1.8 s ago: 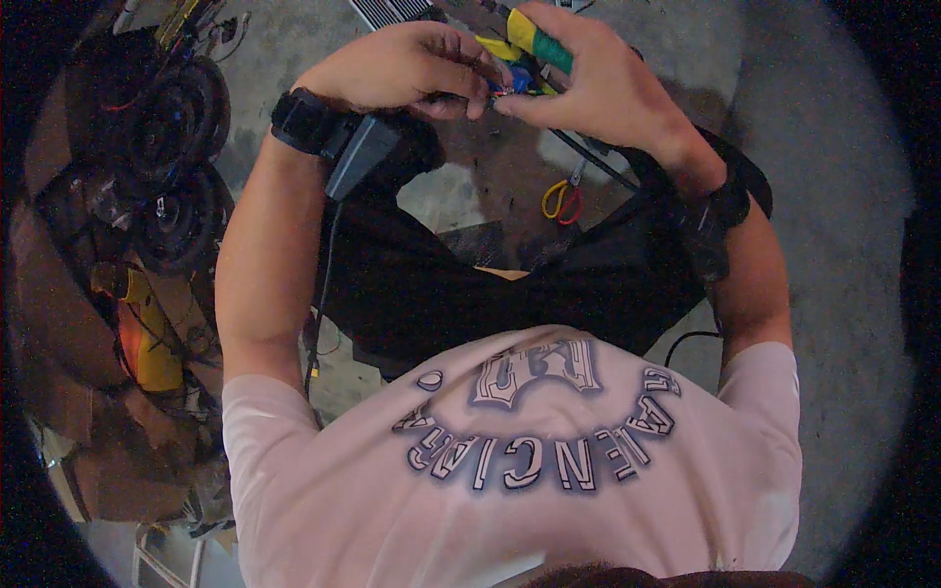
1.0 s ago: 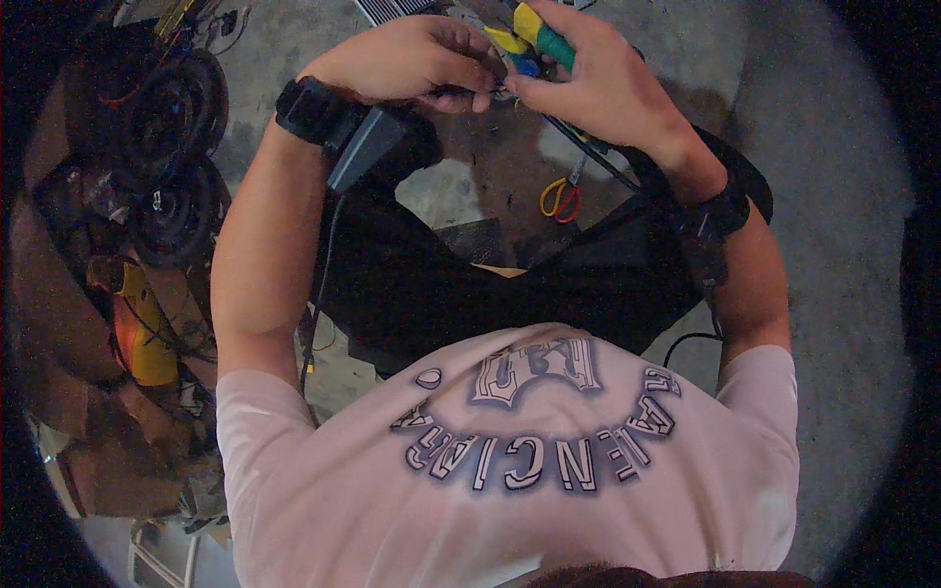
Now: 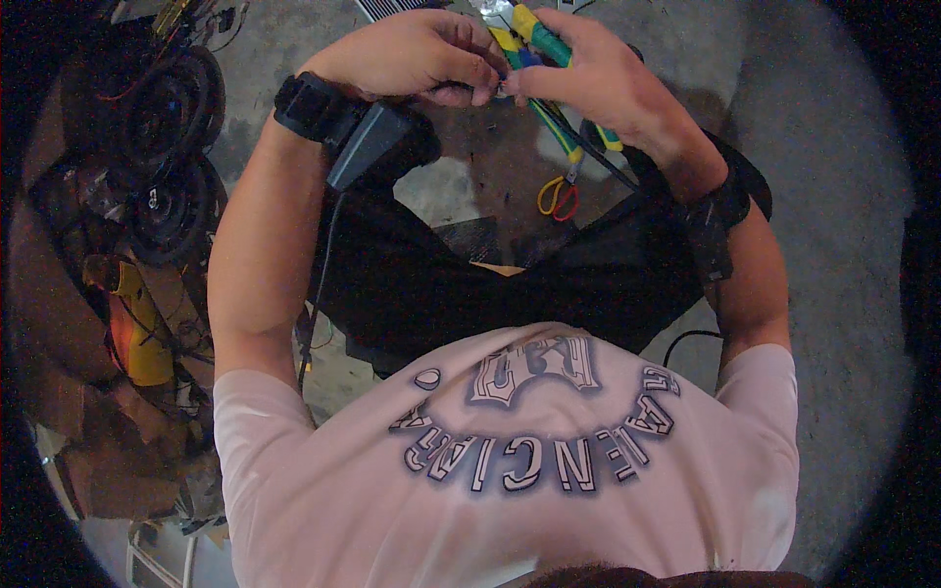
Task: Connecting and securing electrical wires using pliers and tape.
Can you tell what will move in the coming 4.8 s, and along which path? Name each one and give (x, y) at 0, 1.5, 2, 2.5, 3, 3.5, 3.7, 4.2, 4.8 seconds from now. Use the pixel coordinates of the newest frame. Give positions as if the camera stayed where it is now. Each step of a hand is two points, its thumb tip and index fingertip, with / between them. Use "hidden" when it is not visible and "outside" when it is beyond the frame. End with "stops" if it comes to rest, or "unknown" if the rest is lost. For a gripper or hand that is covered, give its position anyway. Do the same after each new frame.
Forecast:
green and yellow pliers: (541, 44) outside (647, 253) (533, 120) (526, 104) (521, 94) (522, 88) (507, 85) (441, 74)
black cable with blue connector: (506, 85) (504, 60) (505, 70) (537, 39) (517, 45) (464, 39) (463, 11) (453, 27) (415, 58)
left hand: (493, 81)/(491, 89) (472, 60)/(486, 68) (480, 73)/(494, 79) (504, 37)/(521, 46) (478, 51)/(497, 59) (424, 39)/(453, 50) (424, 12)/(453, 25) (419, 21)/(442, 28) (383, 37)/(418, 39)
right hand: (521, 88)/(516, 45) outside (626, 285)/(623, 212) (527, 122)/(531, 114) (506, 101)/(505, 94) (511, 104)/(527, 101) (509, 96)/(523, 91) (418, 87)/(408, 73) (429, 103)/(424, 74)

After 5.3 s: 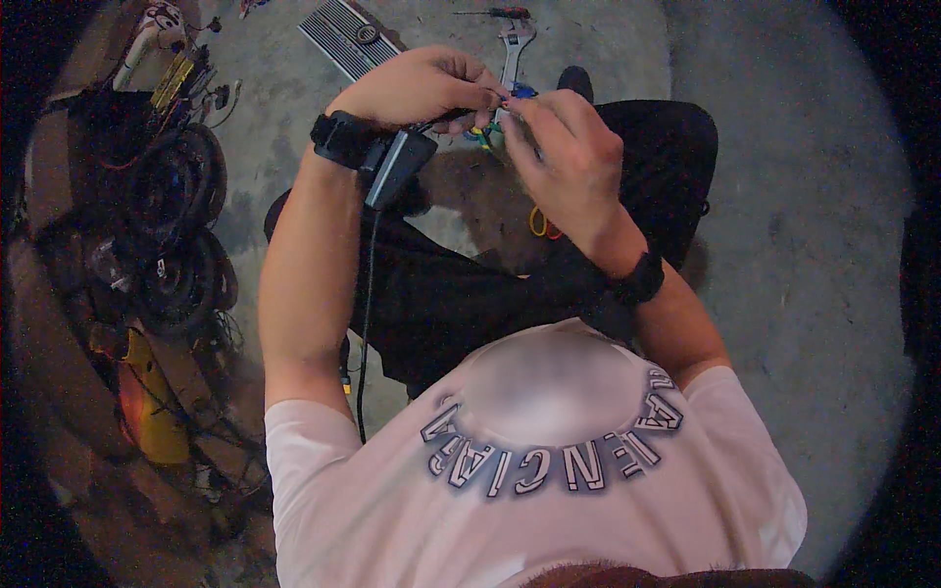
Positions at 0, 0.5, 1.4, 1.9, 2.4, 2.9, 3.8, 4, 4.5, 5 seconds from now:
black cable with blue connector: (503, 103) (526, 96) (519, 83) (512, 124) (514, 124) (521, 105) outside outside (529, 7) (528, 20)
left hand: (496, 100)/(499, 112) (520, 94)/(516, 105) (524, 90)/(511, 107) (513, 129)/(500, 148) (513, 135)/(506, 150) (516, 106)/(504, 122) outside/(505, 7) outside/(507, 1) (524, 4)/(510, 21) (522, 14)/(511, 33)
right hand: (513, 125)/(521, 114) (536, 115)/(540, 109) (530, 108)/(530, 90) (527, 156)/(527, 144) (526, 148)/(530, 137) (534, 127)/(538, 107) (526, 14)/outside (530, 7)/outside (539, 21)/outside (537, 41)/(546, 13)

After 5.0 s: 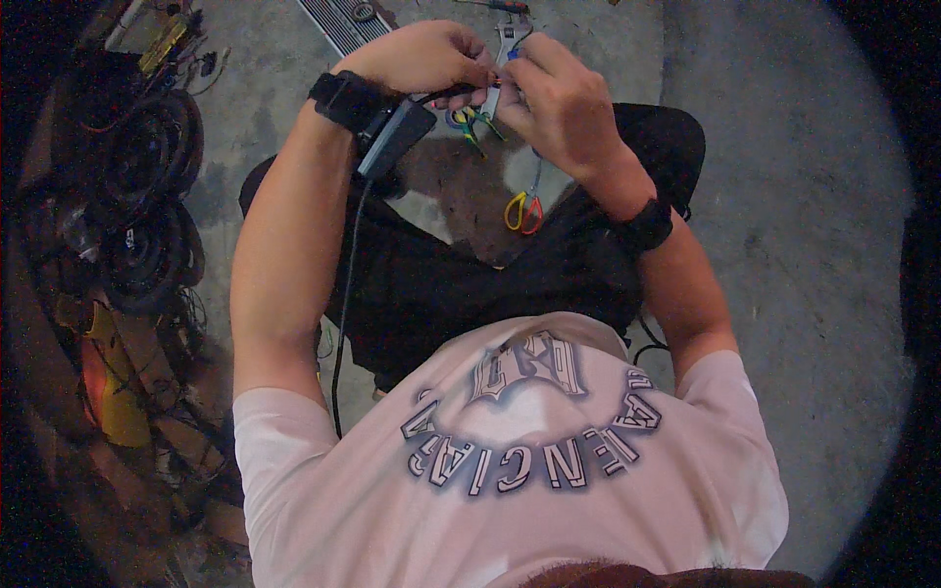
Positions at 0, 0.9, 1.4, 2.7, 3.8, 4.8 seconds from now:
black cable with blue connector: (498, 81) (478, 135) (484, 109) (478, 114) (470, 97) (458, 72)
left hand: (493, 75)/(482, 93) (463, 129)/(461, 137) (466, 104)/(458, 119) (461, 117)/(470, 124) (452, 95)/(457, 109) (437, 70)/(445, 77)
right hand: (506, 101)/(516, 75) (515, 165)/(523, 140) (537, 127)/(537, 113) (521, 108)/(522, 95) (503, 96)/(513, 91) (497, 89)/(500, 83)

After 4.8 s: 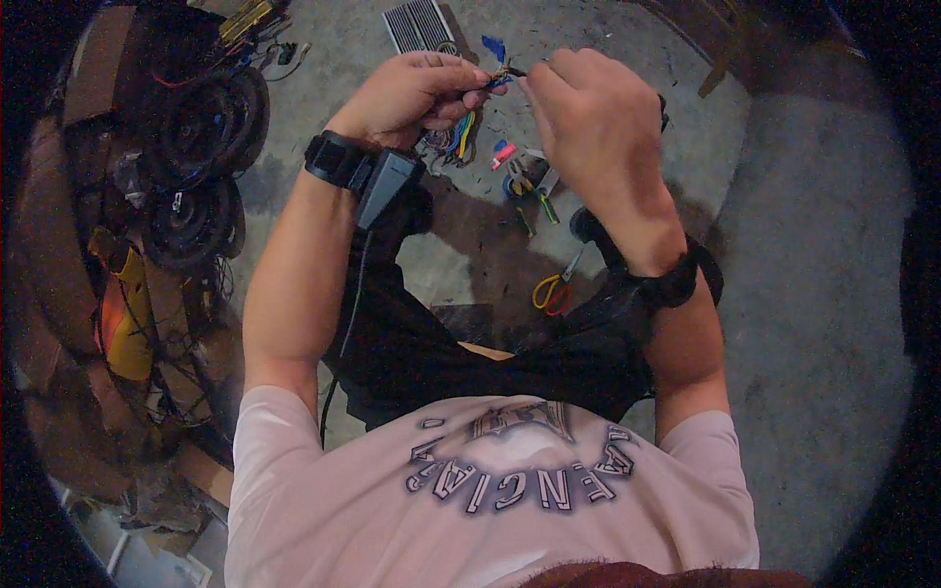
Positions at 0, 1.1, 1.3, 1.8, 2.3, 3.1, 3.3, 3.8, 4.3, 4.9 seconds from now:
black cable with blue connector: (501, 75) (492, 60) (491, 59) (499, 57) (492, 57) (502, 69) (502, 70) (503, 67) (511, 68) (478, 51)
left hand: (479, 72)/(488, 82) (479, 62)/(484, 75) (477, 56)/(483, 71) (484, 55)/(488, 72) (478, 51)/(485, 66) (498, 72)/(494, 88) (500, 73)/(496, 89) (500, 43)/(525, 62) (508, 34)/(539, 63) (501, 9)/(550, 50)
right hand: (542, 99)/(547, 93) (518, 96)/(525, 92) (521, 91)/(528, 86) (517, 64)/(516, 50) (514, 58)/(509, 48) (515, 71)/(513, 63) (518, 75)/(516, 72) (525, 72)/(517, 63) (529, 72)/(521, 58) (507, 53)/(501, 43)

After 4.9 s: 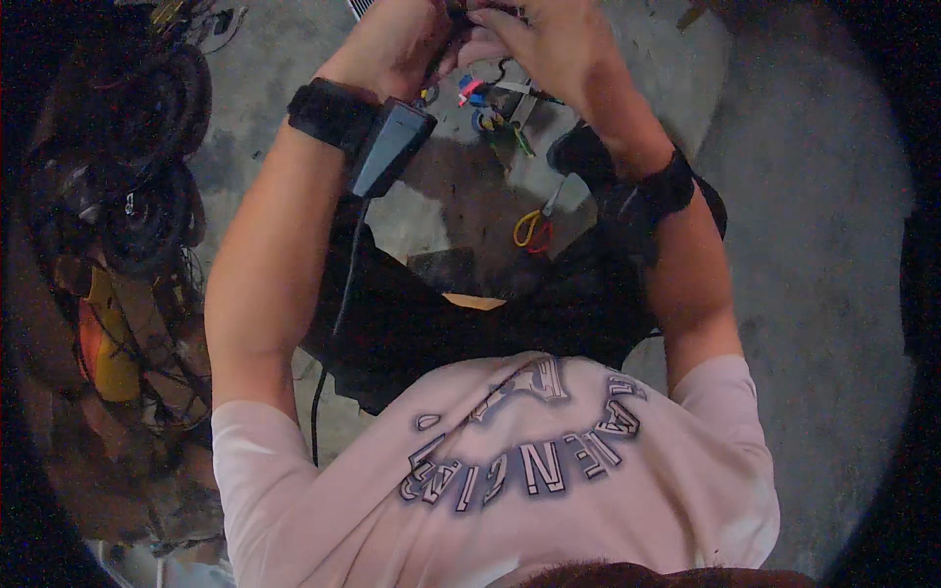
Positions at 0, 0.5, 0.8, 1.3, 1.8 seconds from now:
black cable with blue connector: (457, 12) (390, 23) (373, 15) (323, 5) (338, 14)
left hand: outside/(558, 18) outside outside outside outside
right hand: (495, 12)/outside outside (506, 97)/(517, 87) (505, 153)/(527, 126) (501, 146)/(521, 125)

